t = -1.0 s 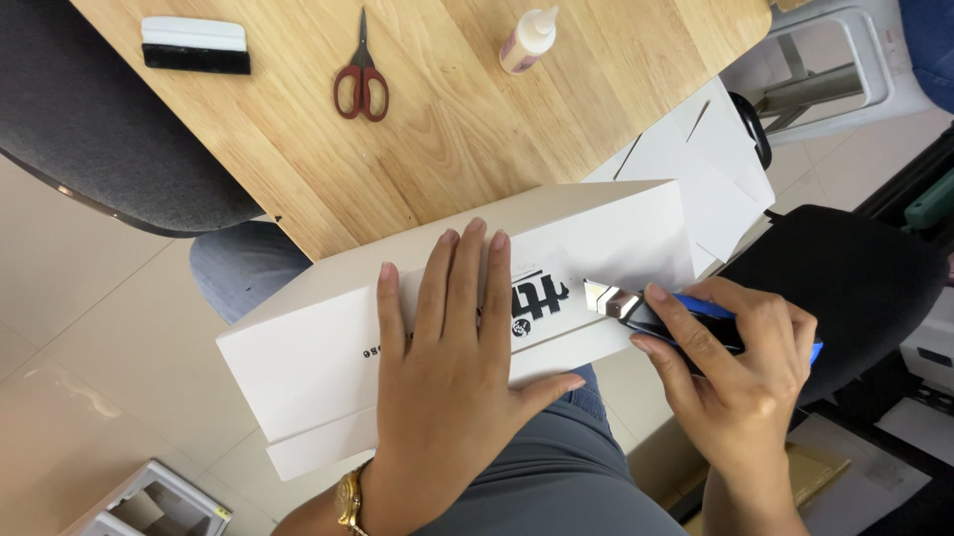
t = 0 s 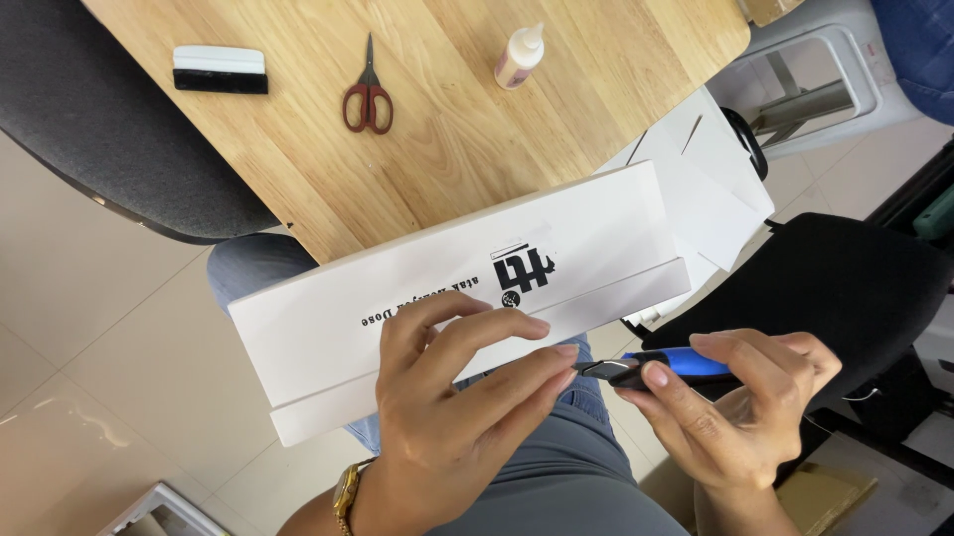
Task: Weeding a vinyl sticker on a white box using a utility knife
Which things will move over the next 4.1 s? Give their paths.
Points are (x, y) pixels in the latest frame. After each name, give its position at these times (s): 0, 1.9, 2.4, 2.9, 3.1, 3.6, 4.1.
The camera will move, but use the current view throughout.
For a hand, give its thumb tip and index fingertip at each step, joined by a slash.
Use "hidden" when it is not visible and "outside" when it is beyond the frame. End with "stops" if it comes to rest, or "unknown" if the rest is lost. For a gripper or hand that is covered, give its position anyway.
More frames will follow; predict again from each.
blue and black utility knife: (678, 366) (678, 297) (674, 278) (675, 275) (676, 278) (674, 282) (679, 295)
right hand: (620, 387)/(648, 363) (622, 310)/(627, 273) (617, 295)/(619, 257) (616, 290)/(619, 253) (616, 291)/(620, 254) (615, 286)/(621, 251) (628, 306)/(640, 269)

